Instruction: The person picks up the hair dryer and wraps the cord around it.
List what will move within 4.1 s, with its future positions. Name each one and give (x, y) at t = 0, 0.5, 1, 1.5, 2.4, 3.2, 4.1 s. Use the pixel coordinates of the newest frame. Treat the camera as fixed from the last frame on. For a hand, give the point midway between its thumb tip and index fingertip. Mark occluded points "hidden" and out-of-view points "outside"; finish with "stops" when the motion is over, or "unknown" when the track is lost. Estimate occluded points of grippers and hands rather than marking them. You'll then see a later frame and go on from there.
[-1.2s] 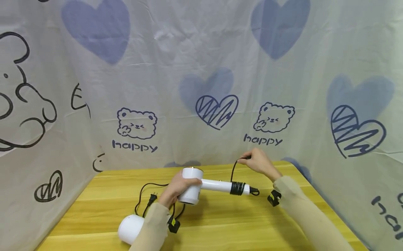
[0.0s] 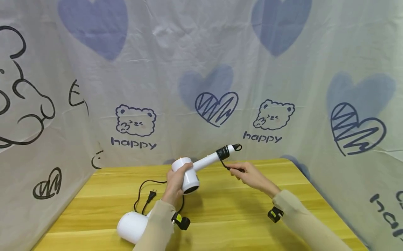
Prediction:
white hair dryer with black cord: (194, 168) (202, 174) (206, 183) (210, 187) (211, 185) (230, 193) (236, 193)
left hand: (187, 162) (197, 166) (199, 172) (201, 176) (202, 174) (218, 187) (225, 185)
right hand: (225, 165) (229, 176) (229, 182) (225, 178) (225, 182) (244, 193) (247, 194)

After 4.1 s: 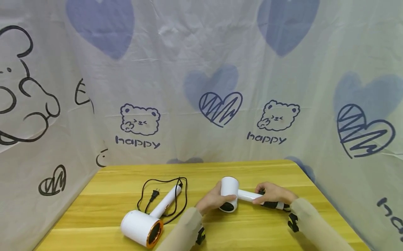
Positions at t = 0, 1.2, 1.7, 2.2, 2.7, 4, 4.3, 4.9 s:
white hair dryer with black cord: (150, 220) (150, 220) (150, 220) (150, 220) (150, 218) (169, 187) (176, 180) (181, 187)
left hand: (228, 185) (221, 186) (202, 181) (175, 192) (161, 218) (169, 199) (175, 191) (174, 188)
right hand: (251, 195) (244, 189) (238, 184) (234, 185) (233, 186) (222, 183) (214, 175) (211, 161)

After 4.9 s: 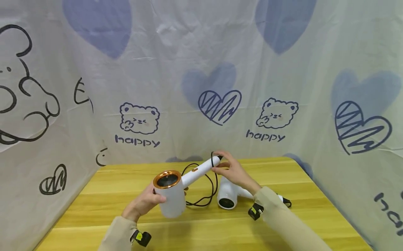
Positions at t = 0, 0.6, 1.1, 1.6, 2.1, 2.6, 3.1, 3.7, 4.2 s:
white hair dryer with black cord: (182, 183) (175, 170) (170, 175) (165, 178) (162, 182) (161, 184) (162, 181) (165, 183) (163, 186)
left hand: (175, 186) (165, 161) (164, 166) (163, 168) (162, 169) (161, 171) (159, 170) (162, 171) (162, 174)
right hand: (210, 159) (212, 162) (209, 165) (208, 168) (212, 175) (214, 178) (212, 162) (205, 169) (206, 173)

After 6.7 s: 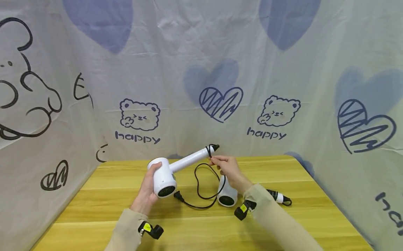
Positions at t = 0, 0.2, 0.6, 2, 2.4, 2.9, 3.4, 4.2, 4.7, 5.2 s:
right hand: (209, 157) (210, 161) (215, 161) (211, 160) (211, 159) (211, 158) (210, 155) (217, 163) (216, 161) (215, 156)

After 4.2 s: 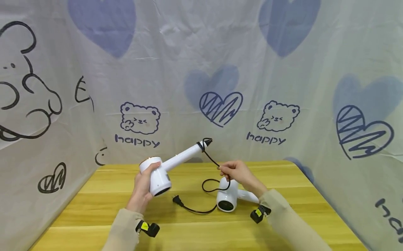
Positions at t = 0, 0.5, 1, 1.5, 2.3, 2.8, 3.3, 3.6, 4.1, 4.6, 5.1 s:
white hair dryer with black cord: (166, 167) (171, 169) (170, 177) (174, 178) (169, 168) (161, 166) (170, 169) (172, 173) (174, 179) (176, 176) (173, 175)
left hand: (159, 161) (165, 164) (166, 169) (168, 168) (162, 162) (153, 160) (162, 163) (166, 166) (170, 171) (170, 167) (167, 165)
right hand: (216, 166) (215, 165) (215, 160) (211, 164) (210, 157) (211, 165) (215, 166) (215, 165) (217, 164) (214, 163) (211, 162)

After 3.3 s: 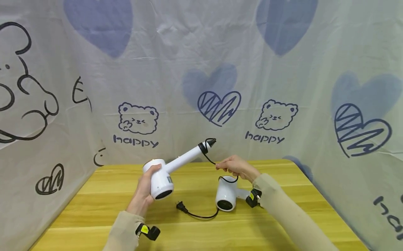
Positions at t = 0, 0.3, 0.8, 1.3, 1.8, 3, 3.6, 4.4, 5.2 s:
white hair dryer with black cord: (168, 169) (171, 173) (173, 180) (174, 177) (172, 175) (168, 165) (170, 166) (174, 172) (175, 174)
left hand: (161, 163) (165, 166) (169, 171) (168, 167) (165, 165) (159, 160) (163, 160) (168, 167) (168, 164)
right hand: (214, 165) (214, 164) (215, 164) (213, 163) (210, 162) (208, 155) (213, 162) (216, 151) (217, 148)

